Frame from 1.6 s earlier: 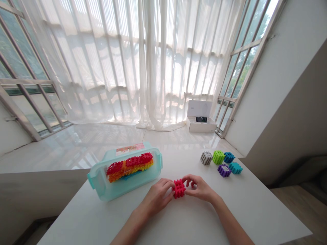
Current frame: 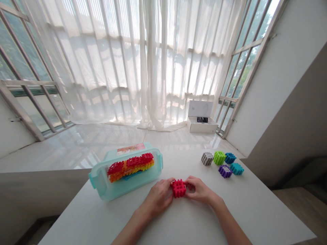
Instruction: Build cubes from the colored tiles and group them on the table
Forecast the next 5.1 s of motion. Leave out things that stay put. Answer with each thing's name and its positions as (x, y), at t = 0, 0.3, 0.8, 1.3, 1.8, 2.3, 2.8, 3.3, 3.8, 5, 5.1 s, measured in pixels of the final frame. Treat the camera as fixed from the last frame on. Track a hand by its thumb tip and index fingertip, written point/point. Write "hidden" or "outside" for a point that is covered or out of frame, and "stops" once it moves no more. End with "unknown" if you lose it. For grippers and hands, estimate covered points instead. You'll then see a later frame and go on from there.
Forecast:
red window tile: hidden hidden hidden (143, 166) (178, 183) (180, 180) (179, 182) (180, 182) stops
left hand: (170, 195)/(176, 182) (168, 192)/(173, 181) (144, 171)/(145, 166) (144, 171)/(149, 166) (175, 199)/(182, 195) (174, 189)/(180, 182) (173, 186)/(176, 179) (174, 186)/(176, 179) (174, 189)/(176, 188) (144, 170)/(144, 170) (144, 170)/(145, 169)
right hand: (184, 195)/(183, 191) (187, 197)/(182, 189) (191, 182)/(185, 179) (190, 178)/(186, 178) (182, 184)/(182, 183) (186, 177)/(184, 178) (186, 187)/(183, 176) (185, 187)/(183, 178) (184, 190)/(182, 182) (188, 179)/(185, 176) (188, 179)/(185, 176)

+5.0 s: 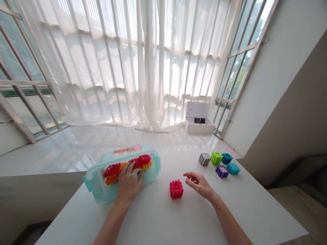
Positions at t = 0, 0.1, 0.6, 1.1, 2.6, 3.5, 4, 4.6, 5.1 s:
red window tile: hidden hidden (155, 170) (174, 185) (176, 180) (177, 183) (176, 184) stops
left hand: (141, 172)/(141, 172) (141, 172)/(142, 171) (151, 179)/(156, 173) (173, 198)/(179, 196) (172, 186)/(173, 176) (172, 187)/(174, 178) (171, 185)/(173, 181) (170, 191)/(173, 188) (164, 183)/(165, 180)
right hand: (185, 180)/(183, 177) (185, 180)/(183, 177) (186, 178)/(184, 180) (179, 190)/(178, 182) (183, 186)/(180, 174) (183, 187)/(181, 180) (183, 189)/(180, 181) (183, 191)/(180, 184) (185, 185)/(182, 178)

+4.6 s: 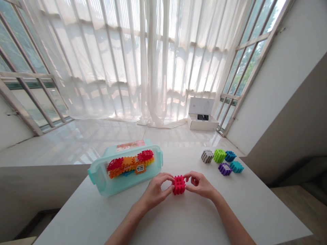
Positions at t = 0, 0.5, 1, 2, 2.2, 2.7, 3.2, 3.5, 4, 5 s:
red window tile: hidden hidden (145, 154) (145, 154) (146, 155) (152, 161) (175, 178) (178, 180) stops
left hand: (173, 186)/(176, 183) (167, 178)/(168, 175) (148, 166)/(151, 159) (149, 168)/(152, 160) (149, 167)/(151, 159) (149, 168)/(155, 162) (168, 186)/(173, 185) (172, 187)/(178, 185) (173, 185)/(175, 181) (173, 186)/(176, 184)
right hand: (186, 187)/(183, 180) (187, 181)/(184, 174) (187, 177)/(184, 174) (187, 177)/(184, 175) (187, 177)/(184, 175) (188, 176)/(185, 174) (181, 189)/(179, 176) (183, 185)/(181, 177) stops

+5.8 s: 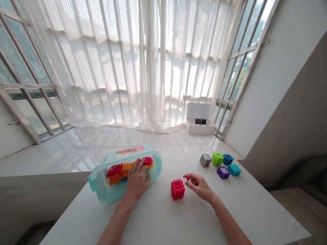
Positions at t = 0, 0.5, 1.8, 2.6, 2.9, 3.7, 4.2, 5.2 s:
red window tile: (145, 161) (145, 163) (178, 185) stops
red window tile: hidden hidden (142, 194) (142, 194) (142, 194) (142, 194) (145, 195) (158, 186)
left hand: (147, 172)/(149, 169) (148, 172)/(151, 166) (171, 192)/(176, 193) (173, 190)/(175, 186) (173, 191)/(176, 187) (170, 191)/(173, 181) (151, 188)/(151, 189) (155, 189)/(158, 183)
right hand: (185, 182)/(183, 179) (185, 182)/(182, 180) (182, 190)/(180, 181) (183, 190)/(182, 181) (184, 191)/(181, 182) (185, 189)/(182, 179) (189, 176)/(186, 176) (189, 176)/(186, 177)

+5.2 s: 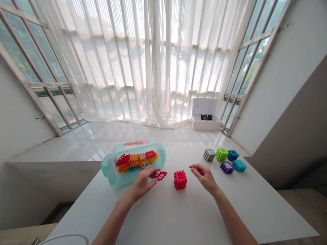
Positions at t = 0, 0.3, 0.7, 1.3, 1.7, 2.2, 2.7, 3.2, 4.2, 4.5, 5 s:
red window tile: (161, 176) (176, 165) (180, 171) (180, 175) stops
red window tile: hidden hidden hidden hidden hidden hidden hidden (150, 154) (150, 154) (149, 155) (164, 158)
left hand: (159, 178)/(161, 173) (173, 167)/(170, 163) (177, 176)/(178, 168) (177, 179)/(178, 173) (177, 180)/(178, 174) (176, 183)/(177, 174) (175, 188)/(176, 171) (169, 177)/(171, 173) (151, 161)/(154, 158) (148, 160)/(152, 158) (159, 168)/(164, 165)
right hand: (191, 169)/(189, 170) (188, 173)/(188, 165) (186, 177)/(185, 170) (186, 180)/(184, 173) (186, 181)/(184, 174) (186, 182)/(184, 174) (186, 188)/(185, 185) (190, 190)/(183, 182) (189, 179)/(184, 175) (189, 179)/(184, 176) (193, 167)/(191, 166)

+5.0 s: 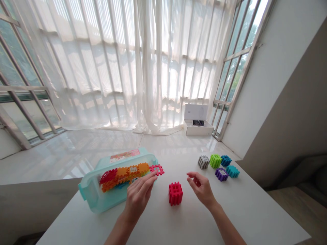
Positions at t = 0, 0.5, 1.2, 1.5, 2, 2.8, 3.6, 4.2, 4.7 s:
red window tile: (157, 170) (176, 180) (177, 181) (177, 182) (176, 184) (175, 183) (176, 184) (175, 184) (176, 187)
left hand: (152, 183)/(157, 178) (170, 195)/(174, 194) (171, 193)/(174, 189) (169, 189)/(172, 182) (170, 190)/(173, 184) (169, 190)/(172, 184) (169, 189)/(171, 181) (169, 190)/(171, 181) (170, 192)/(172, 189)
right hand: (188, 178)/(187, 176) (182, 189)/(181, 177) (183, 189)/(181, 178) (182, 189)/(181, 179) (183, 191)/(180, 181) (183, 187)/(180, 183) (181, 189)/(179, 180) (181, 190)/(179, 182) (182, 193)/(180, 184)

